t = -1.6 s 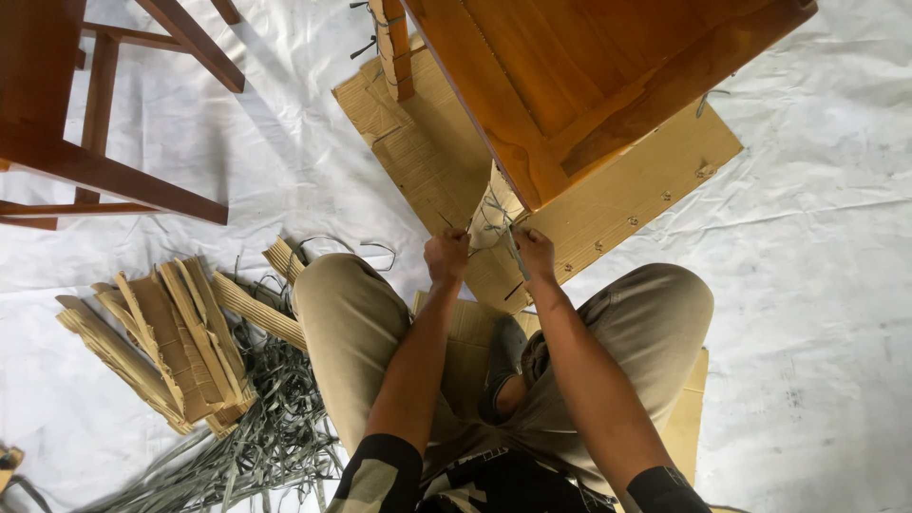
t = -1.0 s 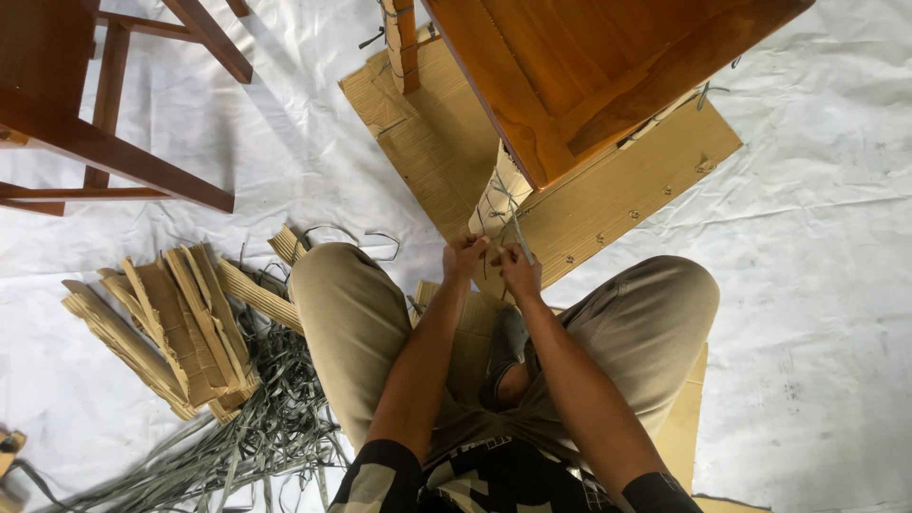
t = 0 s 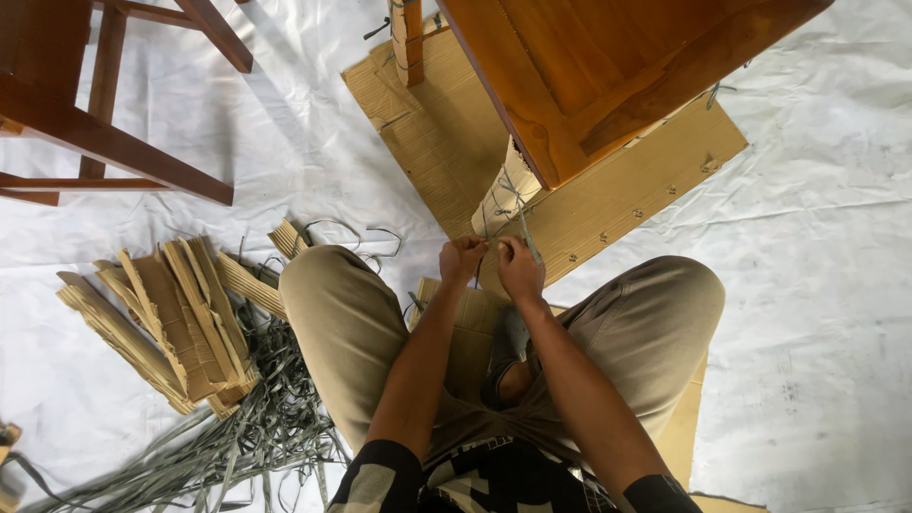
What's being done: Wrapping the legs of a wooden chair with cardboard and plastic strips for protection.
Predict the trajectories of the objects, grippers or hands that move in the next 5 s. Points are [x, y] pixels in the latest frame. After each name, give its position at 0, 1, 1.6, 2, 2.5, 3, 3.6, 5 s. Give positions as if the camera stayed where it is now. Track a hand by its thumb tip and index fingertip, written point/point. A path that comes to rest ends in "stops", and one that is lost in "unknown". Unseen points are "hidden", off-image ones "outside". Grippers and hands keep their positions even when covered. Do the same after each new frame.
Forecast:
left hand: [486, 247]/[483, 245] [483, 252]/[482, 246] [475, 261]/[474, 256] [486, 232]/[485, 234] [483, 228]/[487, 232] [484, 237]/[488, 231] [487, 248]/[489, 237] [474, 221]/[483, 220]

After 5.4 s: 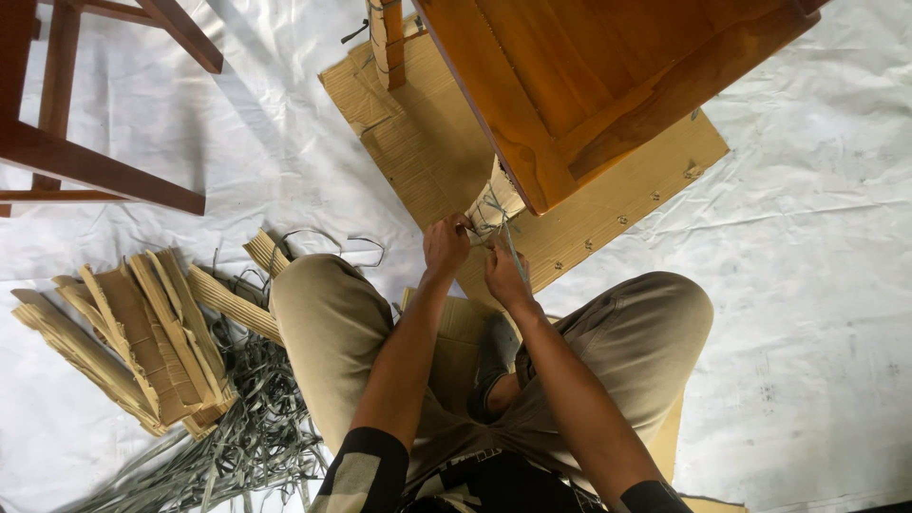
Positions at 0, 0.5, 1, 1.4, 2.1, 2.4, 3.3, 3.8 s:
left hand: [458, 229]/[468, 231] [455, 229]/[467, 232] [452, 232]/[466, 227] [454, 243]/[468, 242] [466, 255]/[467, 253] [473, 244]/[472, 247] stops

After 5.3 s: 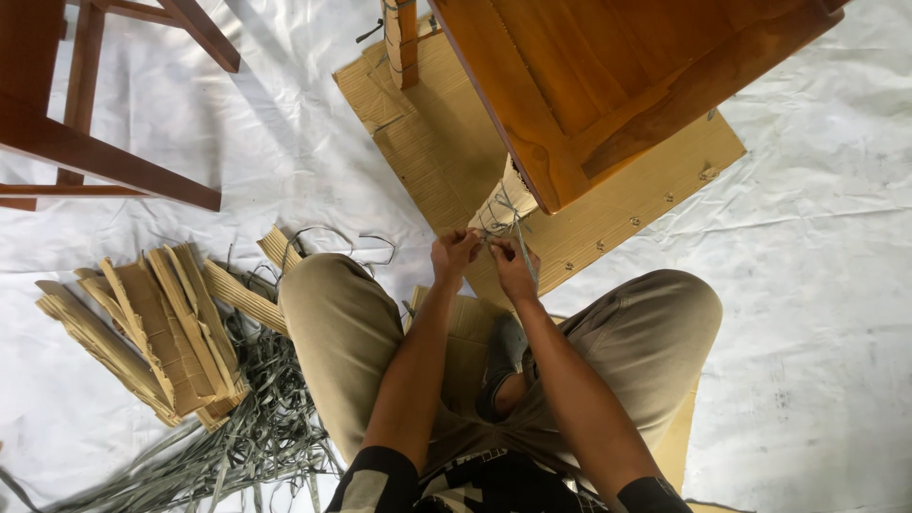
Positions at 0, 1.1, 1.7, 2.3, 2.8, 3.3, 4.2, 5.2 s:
left hand: [478, 235]/[477, 235] [470, 212]/[470, 215] [486, 233]/[484, 238] [492, 229]/[492, 236] [506, 272]/[499, 265] [494, 270]/[488, 277] [430, 315]/[428, 317] [379, 329]/[375, 331]
right hand: [491, 249]/[492, 244] [502, 247]/[507, 253] [499, 251]/[505, 253] [504, 253]/[508, 259] [521, 270]/[522, 273] [510, 279]/[513, 282] [447, 321]/[450, 319] [395, 329]/[392, 312]

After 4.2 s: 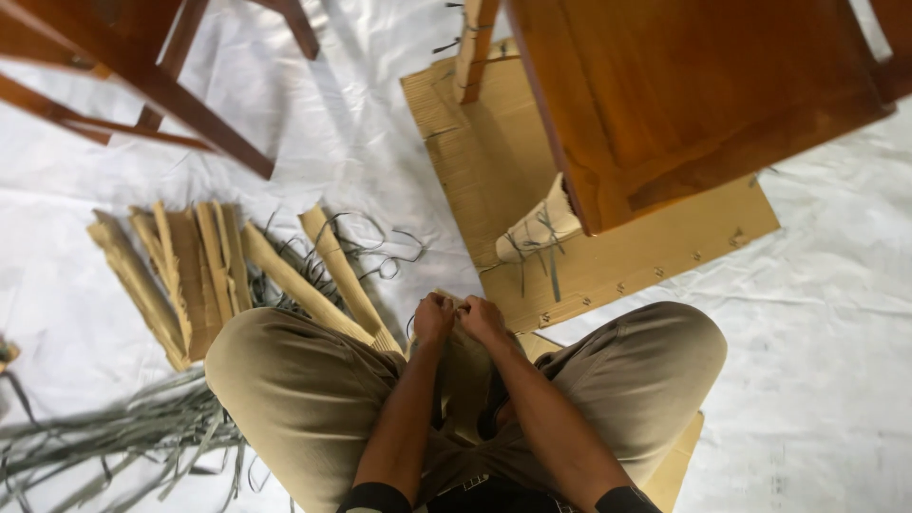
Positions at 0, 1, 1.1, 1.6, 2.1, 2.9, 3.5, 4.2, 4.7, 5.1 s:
grey plastic tying strip: [413, 242] [413, 242] [413, 242] [412, 244] [414, 259] [480, 274] [511, 283] [529, 282] [547, 277] [574, 277]
left hand: [447, 300]/[444, 304] [396, 304]/[391, 305] [396, 302]/[391, 303] [396, 297]/[396, 294] [406, 279]/[406, 280] [468, 263]/[467, 266] [506, 273]/[502, 277] [503, 262]/[503, 268] [503, 250]/[501, 254] [506, 234]/[504, 231]
right hand: [461, 310]/[464, 310] [411, 306]/[411, 291] [406, 301]/[406, 280] [407, 292]/[395, 268] [408, 290]/[406, 289] [495, 291]/[497, 285] [517, 289]/[518, 292] [545, 287]/[547, 292] [574, 292]/[575, 299] [601, 280]/[597, 285]

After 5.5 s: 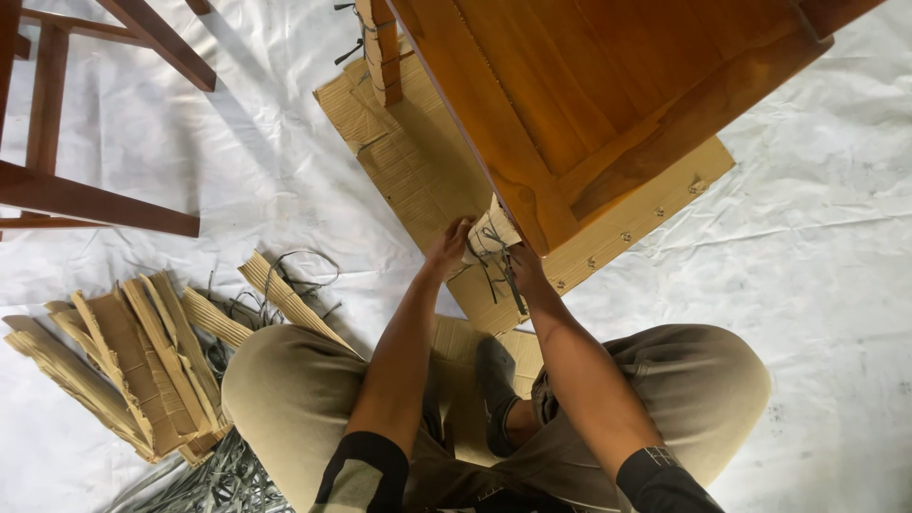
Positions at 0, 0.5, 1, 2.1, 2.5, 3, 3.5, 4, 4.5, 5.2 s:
grey plastic tying strip: [507, 268] [479, 254] [455, 241] [465, 279] stops
left hand: [467, 220]/[475, 218] [473, 222]/[483, 229] [456, 253]/[459, 250] [469, 285]/[466, 286] [471, 288]/[468, 287] [466, 289]/[462, 286] [466, 295]/[465, 287] [461, 302]/[459, 295] [453, 279]/[455, 285] [462, 283]/[465, 279]
right hand: [502, 231]/[511, 236] [508, 253]/[514, 244] [502, 263]/[506, 268] [467, 304]/[462, 307] [465, 305]/[462, 304] [477, 295]/[475, 292] [457, 280]/[467, 278] [472, 290]/[464, 282] [466, 286]/[467, 291] [467, 284]/[473, 289]

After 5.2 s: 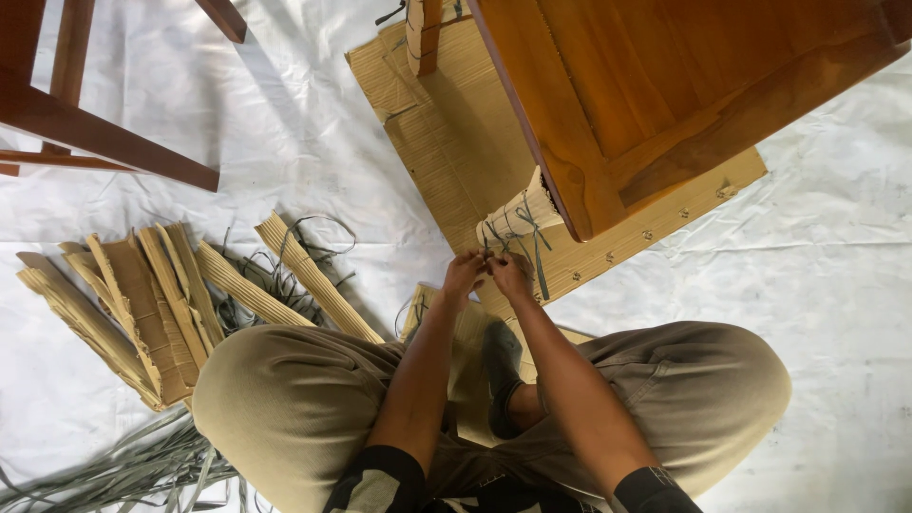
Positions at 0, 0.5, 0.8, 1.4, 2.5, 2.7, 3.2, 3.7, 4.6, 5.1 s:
left hand: [483, 255]/[486, 252] [471, 254]/[472, 249] [459, 240]/[459, 241] [457, 226]/[456, 233] [487, 261]/[483, 264] [491, 262]/[483, 260] [484, 271]/[480, 261] [465, 233]/[478, 245] [487, 245]/[486, 250] [481, 250]/[479, 251]
right hand: [488, 257]/[492, 262] [495, 256]/[496, 253] [507, 255]/[506, 257] [503, 271]/[505, 263] [486, 278]/[484, 272] [489, 250]/[495, 251] [486, 247]/[484, 244] [490, 248]/[485, 247] [493, 247]/[490, 246] [495, 256]/[486, 250]

